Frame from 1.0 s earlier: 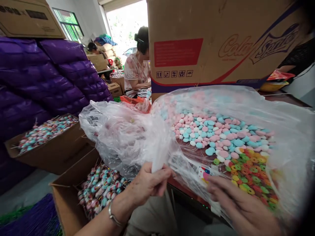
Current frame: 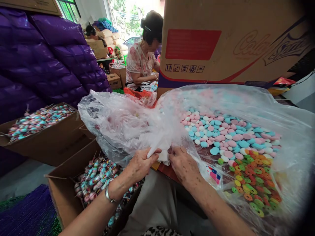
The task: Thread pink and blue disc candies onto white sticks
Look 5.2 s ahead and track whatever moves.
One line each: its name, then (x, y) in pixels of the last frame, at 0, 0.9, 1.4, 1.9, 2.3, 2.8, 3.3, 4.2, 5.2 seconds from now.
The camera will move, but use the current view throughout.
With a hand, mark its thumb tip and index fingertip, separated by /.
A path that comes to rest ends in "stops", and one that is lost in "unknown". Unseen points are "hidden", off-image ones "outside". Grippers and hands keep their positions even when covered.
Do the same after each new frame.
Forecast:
bundle of white sticks: (155, 146) (167, 147) (172, 155) (169, 140) (193, 157) (193, 160) (195, 161) (203, 167) (181, 150)
white tissue: (164, 156) (168, 164) (174, 169) (199, 161) (201, 167) (235, 172) (212, 174) (211, 177) (190, 170)
left hand: (158, 155)/(162, 153) (166, 156)/(171, 159) (163, 157)/(166, 160) (180, 160)/(185, 158) (210, 177)/(199, 195) (211, 181)/(215, 171) (214, 175)/(214, 184) (224, 179)/(215, 198) (196, 169)/(191, 166)
right hand: (173, 159)/(168, 159) (175, 167)/(175, 170) (184, 173)/(186, 178) (213, 166)/(212, 167) (213, 173)/(205, 161) (244, 157)/(235, 159) (218, 176)/(212, 172) (223, 185)/(211, 175) (235, 183)/(224, 165)

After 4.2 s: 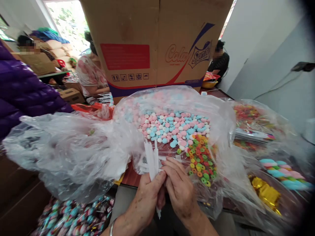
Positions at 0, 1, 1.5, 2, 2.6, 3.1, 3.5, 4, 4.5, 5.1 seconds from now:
bundle of white sticks: (153, 165) (134, 156) (133, 157) (131, 156) (136, 156) (133, 157) (134, 155) (136, 155) (137, 160) (133, 157)
white tissue: (161, 171) (146, 171) (148, 170) (148, 171) (151, 169) (147, 170) (152, 173) (153, 169) (151, 172) (146, 172)
left hand: (167, 170)/(165, 189) (147, 169)/(146, 167) (148, 168)/(147, 182) (149, 169)/(148, 175) (150, 170)/(149, 182) (150, 170)/(151, 177) (151, 166)/(149, 173) (154, 167)/(153, 177) (152, 170)/(153, 175) (147, 170)/(145, 176)
right hand: (169, 175)/(160, 169) (177, 169)/(170, 157) (154, 183)/(155, 158) (170, 174)/(163, 159) (161, 181)/(160, 159) (163, 186)/(158, 164) (175, 177)/(163, 161) (175, 172)/(165, 159) (167, 178)/(160, 164) (183, 163)/(176, 156)

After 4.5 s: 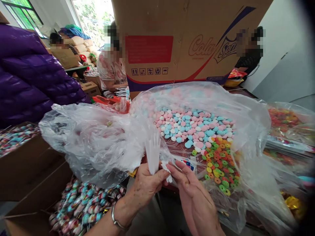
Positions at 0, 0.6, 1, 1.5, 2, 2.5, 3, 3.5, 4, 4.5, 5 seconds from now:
bundle of white sticks: (153, 156) (149, 153) (154, 168) (100, 158) (104, 152) (156, 156) (186, 164) (173, 149) (167, 146) (167, 148) (166, 148)
white tissue: (166, 170) (161, 170) (161, 188) (159, 165) (145, 171) stops
left hand: (170, 169)/(169, 174) (163, 168)/(161, 173) (168, 186)/(162, 197) (124, 163)/(133, 160) (127, 153)/(131, 153) (175, 163)/(181, 173) (208, 181)/(206, 195) (187, 155)/(187, 156) (177, 154)/(179, 158) (175, 158)/(175, 165) (174, 159)/(174, 163)
right hand: (185, 179)/(176, 164) (203, 166)/(194, 157) (166, 193)/(155, 182) (160, 168)/(156, 167) (156, 165)/(145, 157) (188, 197)/(190, 160) (199, 175)/(192, 160) (207, 147)/(202, 147) (188, 148)/(182, 145) (192, 142)/(190, 141) (184, 149)/(179, 148)

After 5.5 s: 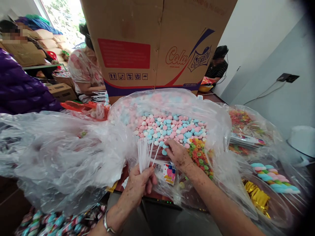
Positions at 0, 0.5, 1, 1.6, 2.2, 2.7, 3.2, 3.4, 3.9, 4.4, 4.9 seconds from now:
bundle of white sticks: (145, 159) (144, 159) (150, 160) (156, 160) (156, 160) (156, 160) (156, 163) (155, 162) (152, 160) (151, 159) (160, 163)
blue disc candy: (164, 152) (165, 152) (165, 150) (171, 147) (171, 147) (171, 147) (168, 150) (166, 151) (157, 165) (159, 161) (165, 166)
left hand: (154, 166)/(154, 176) (155, 166)/(154, 177) (156, 169)/(156, 173) (156, 172)/(157, 176) (156, 173)/(156, 179) (155, 172)/(157, 177) (158, 172)/(158, 179) (157, 173)/(157, 181) (157, 170)/(156, 177) (156, 168)/(155, 178) (161, 172)/(159, 181)
right hand: (167, 149)/(163, 146) (167, 153)/(162, 151) (166, 153)/(162, 151) (173, 146)/(171, 143) (173, 145)/(170, 142) (173, 146)/(170, 142) (169, 150)/(165, 143) (169, 153)/(163, 146) (161, 168)/(150, 161) (177, 155)/(177, 156) (175, 154)/(173, 150)

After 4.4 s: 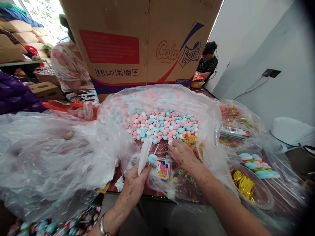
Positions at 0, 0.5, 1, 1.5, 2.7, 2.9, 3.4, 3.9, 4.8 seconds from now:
bundle of white sticks: (144, 157) (153, 160) (152, 158) (153, 159) (137, 157) (137, 155) (138, 155) (148, 158) (150, 158)
blue disc candy: (152, 159) (158, 162) (157, 161) (158, 162) (146, 158) (147, 157) (148, 157) (154, 160) (155, 161)
green gummy ring: hidden (168, 148) (164, 149) (164, 149) (148, 151) (148, 150) (149, 151) (156, 154) (156, 155)
blue and pink disc candy: hidden hidden hidden hidden (162, 146) (166, 138) (162, 145) (167, 140) (161, 144)
left hand: (149, 166)/(148, 175) (154, 169)/(152, 179) (153, 167)/(154, 175) (154, 168)/(151, 181) (148, 163)/(145, 174) (148, 163)/(145, 174) (149, 163)/(146, 172) (151, 167)/(149, 177) (151, 167)/(151, 177)
right hand: (171, 151)/(170, 152) (168, 150)/(166, 147) (167, 151)/(162, 147) (167, 149)/(164, 146) (164, 146)/(161, 144) (168, 142)/(164, 140) (165, 148)/(161, 145) (165, 144)/(165, 142) (161, 146)/(156, 142)

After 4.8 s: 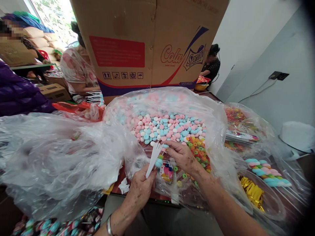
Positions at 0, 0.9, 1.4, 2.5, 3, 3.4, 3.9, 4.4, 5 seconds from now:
bundle of white sticks: (154, 160) (148, 159) (152, 160) (154, 163) (148, 159) (145, 159) (145, 159) (145, 160) (152, 160)
green gummy ring: (160, 157) (156, 160) (159, 161) (161, 163) (156, 161) (154, 160) (154, 160) (154, 160) (158, 162)
blue and pink disc candy: (165, 146) (157, 156) (161, 156) (162, 159) (158, 156) (155, 155) (155, 155) (156, 155) (160, 156)
yellow gummy ring: hidden hidden hidden (164, 153) (160, 152) (157, 150) (157, 150) (158, 149) (163, 151)
left hand: (155, 170)/(155, 180) (153, 169)/(150, 182) (155, 170)/(157, 179) (157, 170)/(157, 178) (153, 169)/(150, 184) (152, 168)/(149, 183) (151, 169)/(150, 181) (152, 169)/(152, 178) (155, 170)/(154, 180)
right hand: (165, 148)/(161, 144) (164, 156)/(158, 149) (183, 153)/(179, 151) (170, 159)/(162, 151) (175, 149)/(169, 141) (183, 153)/(178, 152) (166, 145)/(162, 144) (164, 149)/(159, 148) (167, 141)/(167, 141)

